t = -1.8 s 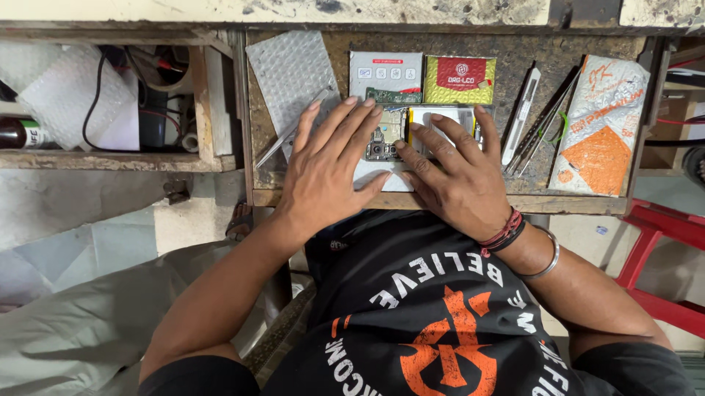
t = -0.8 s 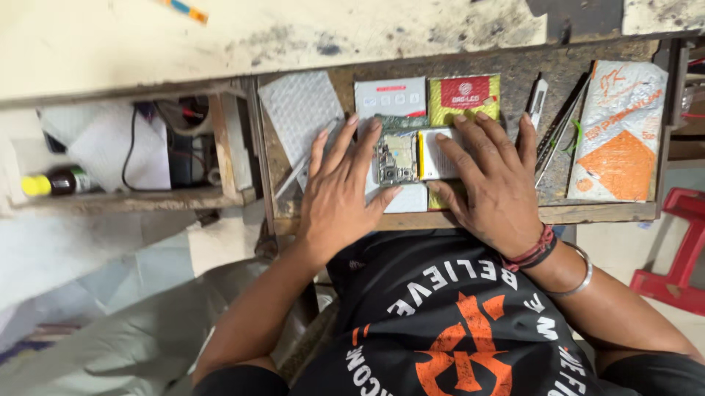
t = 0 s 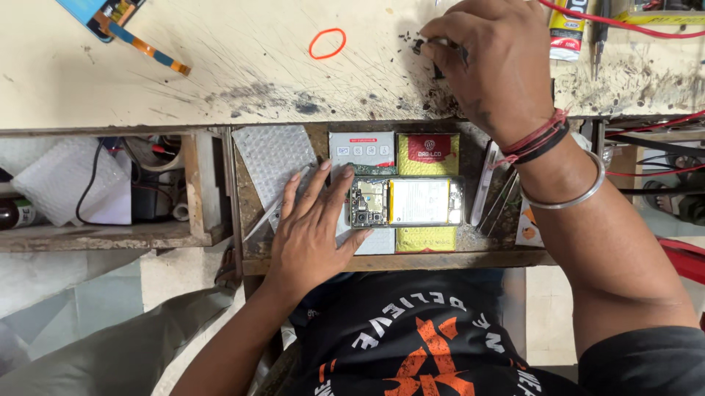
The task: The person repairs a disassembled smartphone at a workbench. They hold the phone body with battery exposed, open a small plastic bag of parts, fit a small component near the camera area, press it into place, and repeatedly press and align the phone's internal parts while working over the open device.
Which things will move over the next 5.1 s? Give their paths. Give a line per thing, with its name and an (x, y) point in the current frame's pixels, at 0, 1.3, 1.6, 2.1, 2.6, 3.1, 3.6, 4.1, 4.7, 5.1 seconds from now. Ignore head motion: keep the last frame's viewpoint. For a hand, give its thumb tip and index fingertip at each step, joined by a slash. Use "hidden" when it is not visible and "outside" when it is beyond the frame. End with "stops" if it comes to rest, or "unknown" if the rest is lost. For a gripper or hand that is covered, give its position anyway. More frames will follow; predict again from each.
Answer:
tiny black phone component: (418, 46) (414, 63) (395, 137) hidden hidden hidden hidden hidden hidden hidden
left hand: (367, 232)/(345, 170) (361, 231)/(336, 170) (358, 231)/(334, 171) (351, 235)/(327, 172) (348, 236)/(322, 175) (348, 237)/(325, 176) (347, 233)/(334, 189) (343, 229)/(334, 206) (346, 233)/(331, 191) (346, 235)/(329, 188)
right hand: (439, 55)/(435, 42) (422, 77)/(428, 64) (399, 139)/(401, 130) (358, 215)/(339, 193) (362, 220)/(340, 202) (365, 234)/(336, 207) (367, 233)/(338, 207) (371, 229)/(350, 200) (361, 234)/(344, 206) (363, 233)/(345, 204)

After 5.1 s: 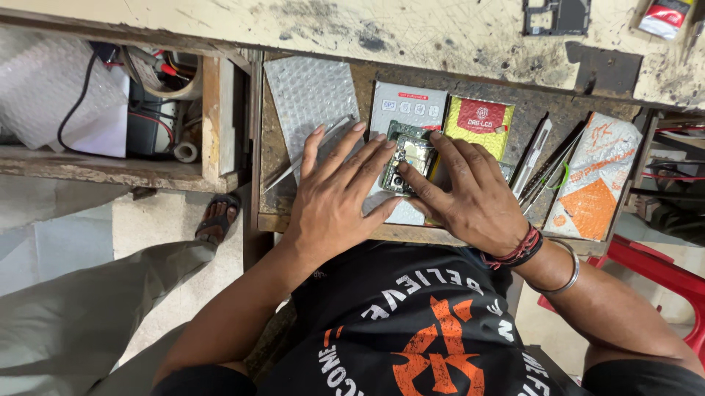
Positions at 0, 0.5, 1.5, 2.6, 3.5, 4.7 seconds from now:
opened smartphone body with exposed battery: (445, 172) (495, 140) (450, 173) stops
green circuit board: (409, 134) (416, 148) (386, 91) (393, 87) (386, 95) (386, 95)
left hand: (397, 200)/(390, 142) (408, 181)/(413, 128) (392, 114)/(382, 64) (398, 129)/(403, 103) (423, 198)/(430, 169) (424, 211)/(434, 181)
right hand: (411, 200)/(401, 164) (516, 175)/(509, 134) (427, 199)/(408, 164) (418, 202)/(407, 164) (460, 192)/(470, 155) (555, 35)/outside

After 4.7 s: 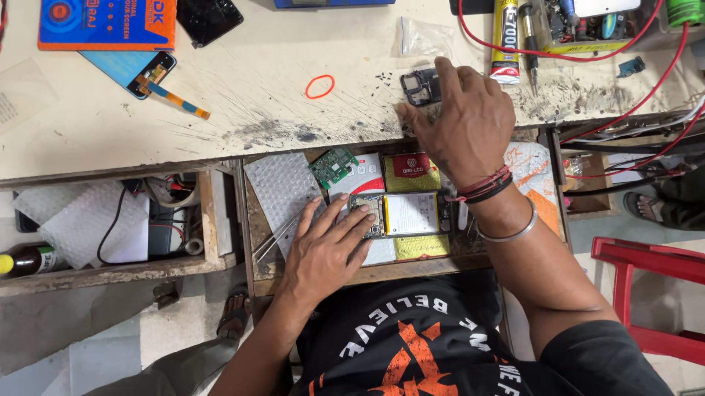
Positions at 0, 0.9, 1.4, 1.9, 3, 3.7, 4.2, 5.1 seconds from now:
black plastic motherboard cover: (425, 86) (427, 92) (377, 215) (386, 220) (386, 231) (397, 215) (391, 218) (382, 231)
left hand: (368, 243)/(369, 218) (366, 251)/(364, 224) (366, 240)/(360, 232) (367, 243)/(362, 241) (310, 238)/(307, 230) (373, 236)/(370, 226) (365, 235)/(363, 226) (360, 232)/(363, 235)
right hand: (404, 108)/(443, 58) (428, 128)/(450, 58) (389, 263)/(381, 220) (393, 263)/(391, 216) (386, 268)/(388, 220) (388, 241)/(406, 196) (389, 246)/(400, 203) (384, 256)/(401, 192)

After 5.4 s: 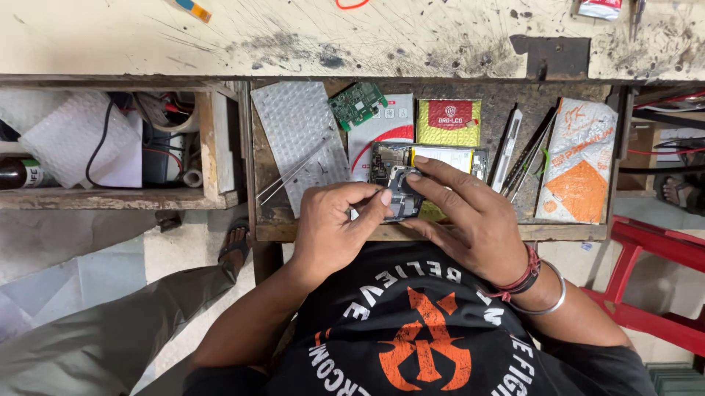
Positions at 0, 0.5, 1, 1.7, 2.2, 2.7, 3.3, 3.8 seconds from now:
black plastic motherboard cover: (403, 194) (416, 188) (381, 160) (374, 160) (376, 160) (381, 159) (377, 167) (376, 165)
left hand: (386, 193)/(387, 196) (357, 178)/(346, 192) (343, 156)/(328, 160) (352, 165)/(354, 154) (361, 180)/(361, 153) (364, 182)/(367, 142) (365, 183)/(365, 144) (367, 190)/(365, 146)
right hand: (408, 228)/(418, 172) (414, 215)/(420, 167) (388, 191)/(381, 152) (378, 196)/(364, 169) (393, 192)/(364, 168) (403, 189)/(368, 165) (388, 184)/(369, 151) (387, 188)/(377, 149)

